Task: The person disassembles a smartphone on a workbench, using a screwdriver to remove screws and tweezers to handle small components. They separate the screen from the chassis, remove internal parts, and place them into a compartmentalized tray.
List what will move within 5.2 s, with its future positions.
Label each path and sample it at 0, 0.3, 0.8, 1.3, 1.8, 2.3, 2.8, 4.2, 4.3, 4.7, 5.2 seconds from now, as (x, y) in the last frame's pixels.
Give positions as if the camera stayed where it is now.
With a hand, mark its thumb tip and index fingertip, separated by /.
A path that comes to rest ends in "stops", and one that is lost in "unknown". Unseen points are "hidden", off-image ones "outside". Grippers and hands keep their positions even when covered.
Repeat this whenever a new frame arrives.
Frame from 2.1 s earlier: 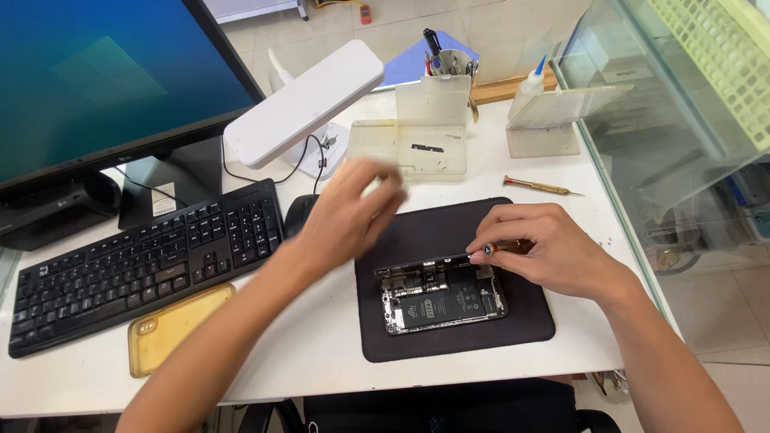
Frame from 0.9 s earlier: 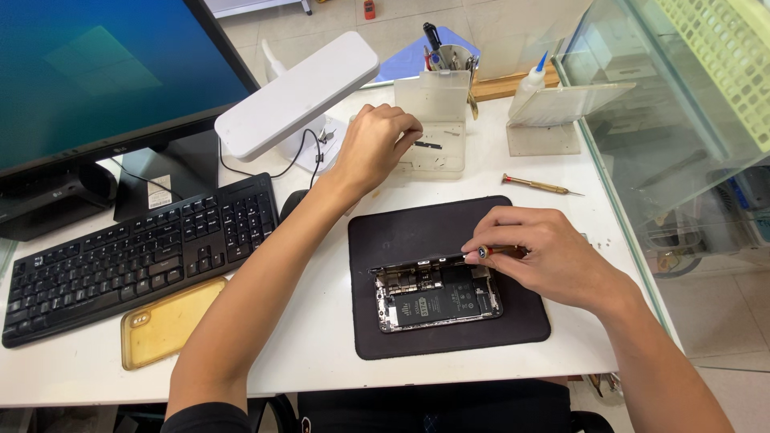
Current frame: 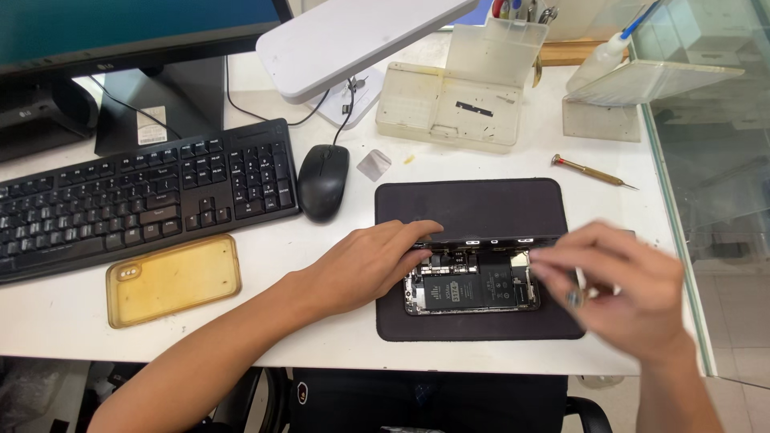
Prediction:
smartphone screen assembly: (484, 243) (481, 243) (478, 246) (472, 246) (473, 246) (471, 245) stops
brass precision screwdriver with red band: (585, 292) (498, 299) (488, 297) (477, 295) (467, 293) (467, 292) (511, 310) (464, 290) stops
right hand: (535, 262)/(535, 249) (479, 285)/(476, 268) (498, 285)/(481, 268) (488, 288)/(473, 268) (446, 279)/(448, 263) (446, 279)/(443, 264) (475, 280)/(446, 272) (444, 275)/(445, 259) (447, 278)/(444, 260) stops

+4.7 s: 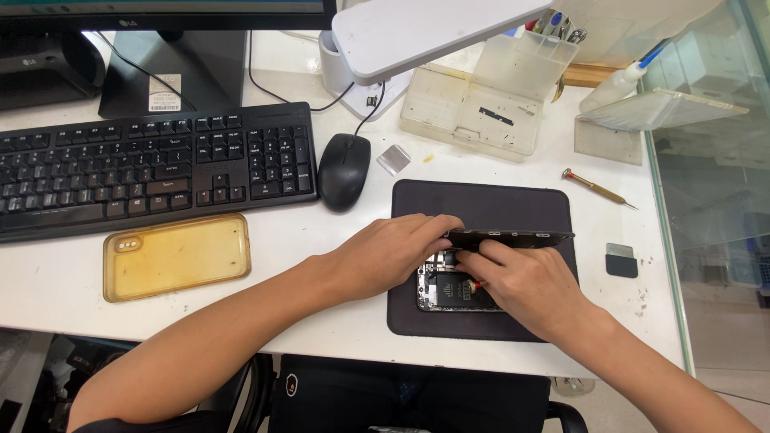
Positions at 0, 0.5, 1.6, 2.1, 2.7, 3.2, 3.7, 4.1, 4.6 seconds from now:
brass precision screwdriver with red band: (481, 284) (479, 282) (475, 299) (471, 291) (461, 288) (459, 288) (456, 291) stops
right hand: (469, 274)/(464, 254) (472, 273)/(462, 257) (473, 280)/(463, 258) (448, 278)/(448, 267) (452, 292)/(456, 274) (451, 290)/(454, 276) (450, 293)/(454, 271) (451, 288)/(455, 269) (448, 287)/(456, 271)

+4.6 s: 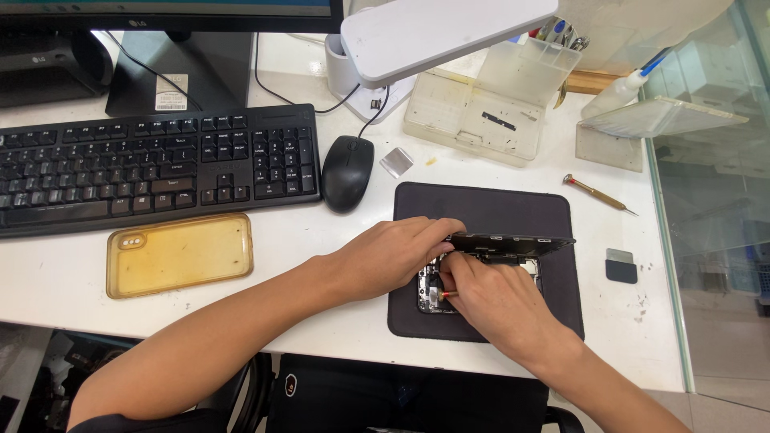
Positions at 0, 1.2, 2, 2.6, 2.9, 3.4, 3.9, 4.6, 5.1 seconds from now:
smartphone screen assembly: (499, 244) (500, 243) (498, 242) (501, 243) (500, 241) (498, 244) (497, 242) (484, 219) (485, 235)
brass precision screwdriver with red band: (454, 293) (459, 287) (455, 287) (466, 287) (468, 292) (460, 287) (486, 295) (576, 254) (586, 255)
left hand: (451, 249)/(458, 231) (452, 251)/(458, 231) (450, 250)/(456, 231) (451, 249)/(458, 231) (451, 249)/(457, 231) (449, 250)/(456, 232) (449, 247)/(454, 228) (439, 213)/(441, 202) (440, 221)/(451, 208)
right hand: (449, 289)/(458, 273) (450, 291)/(458, 275) (449, 292)/(456, 277) (451, 288)/(454, 271) (438, 294)/(439, 272) (449, 283)/(446, 268) (460, 289)/(462, 271) (537, 246)/(538, 222) (547, 250)/(539, 248)

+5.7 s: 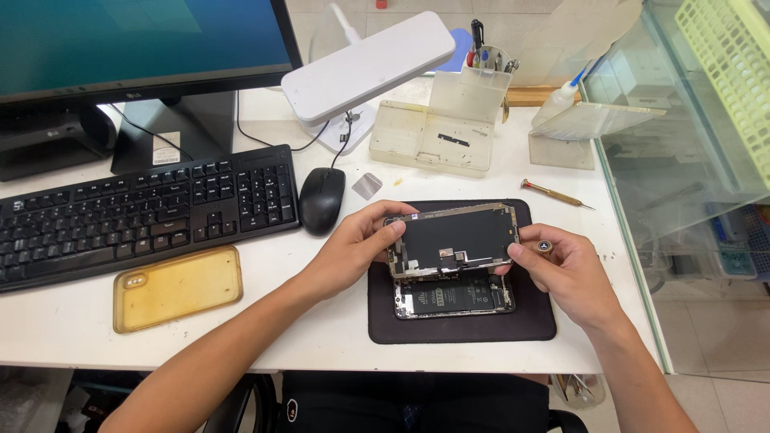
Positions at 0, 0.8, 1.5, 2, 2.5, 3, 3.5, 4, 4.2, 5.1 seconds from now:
smartphone screen assembly: (452, 239) (373, 262) (442, 311) stops
smartphone chassis with battery: (455, 291) (457, 294) (525, 257) stops
brass precision screwdriver with red band: (550, 251) (491, 294) (562, 272) (473, 219) (451, 226) (473, 237) (480, 234) (470, 237) (458, 241) (455, 230)
left hand: (403, 225)/(419, 217) (337, 204)/(358, 224) (451, 232)/(433, 264) (412, 275)/(414, 253) (396, 279)/(416, 251) (403, 284)/(424, 258) (404, 286)/(425, 261) (403, 289)/(425, 263) (399, 287)/(422, 261) (394, 288)/(419, 252)
right hand: (515, 249)/(510, 249) (464, 337)/(467, 252) (518, 270)/(561, 227) (483, 194)/(455, 215) (439, 243)/(460, 186) (463, 248)/(482, 208) (468, 246)/(486, 209) (458, 250)/(473, 212) (448, 254)/(462, 217) (454, 240)/(448, 202)

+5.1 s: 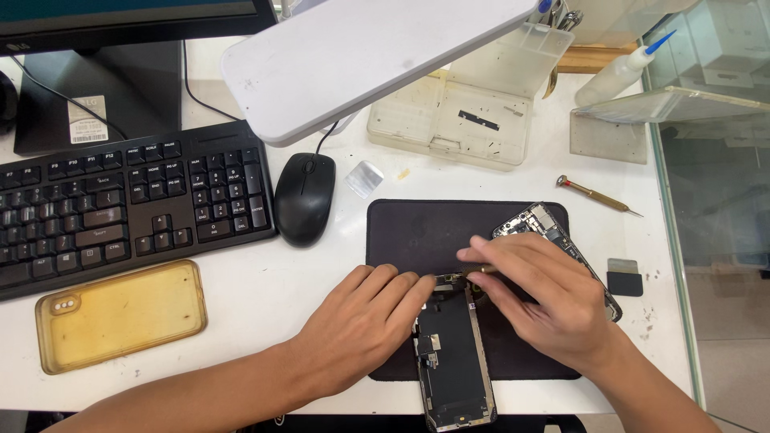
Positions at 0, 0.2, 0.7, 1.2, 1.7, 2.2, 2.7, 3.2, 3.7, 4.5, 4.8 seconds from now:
brass precision screwdriver with red band: (479, 269) (475, 273) (476, 269) (500, 264) (504, 258) (490, 262) (505, 262) (495, 274) (493, 272) (477, 292) (478, 293)
left hand: (392, 320)/(426, 279) (419, 330)/(459, 294) (445, 350)/(459, 296) (451, 315)/(461, 270) (426, 298)/(434, 288) (444, 304)/(441, 286) (444, 297)/(441, 285) (427, 301)/(426, 286) stops
right hand: (475, 277)/(473, 235) (473, 282)/(473, 236) (481, 276)/(474, 232) (489, 270)/(521, 216) (487, 268)/(515, 212) (472, 274)/(494, 218) (487, 273)/(508, 218) (481, 286)/(491, 233) (478, 286)/(488, 233) (466, 301)/(485, 280) (475, 308)/(481, 286)

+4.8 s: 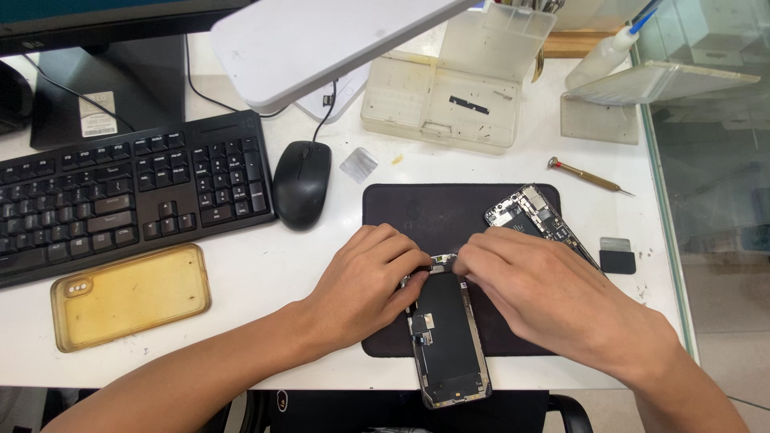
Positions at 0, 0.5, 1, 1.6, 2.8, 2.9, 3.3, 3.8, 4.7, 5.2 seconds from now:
smartphone screen assembly: (448, 331) (448, 333) (449, 335) (455, 333) (448, 338) (449, 337) (445, 337) (444, 341) (445, 350) (422, 348)
brass precision screwdriver with red band: (471, 270) (473, 270) (507, 246) (493, 249) (460, 263) (462, 271) (450, 269) (465, 279) (446, 146) hidden
small black earpiece speaker with flex cable: (439, 266) (440, 268) (440, 271) (447, 269) (434, 275) (434, 276) (430, 272) (443, 282) (370, 114) (370, 114)
left hand: (423, 280)/(425, 267) (424, 281)/(426, 267) (428, 290)/(429, 266) (450, 279)/(446, 266) (400, 281)/(404, 265) (397, 284)/(404, 267) (401, 288)/(401, 271) (411, 273)/(412, 265) (395, 295)/(418, 274) (381, 368)/(428, 298)
right hand: (469, 287)/(475, 265) (477, 287)/(451, 233) (493, 264)/(489, 198) (478, 268)/(474, 206) (465, 276)/(446, 234) (453, 294)/(442, 253) (439, 284)/(433, 260) (452, 286)/(442, 258) (437, 161)/(434, 135) (505, 336)/(496, 301)

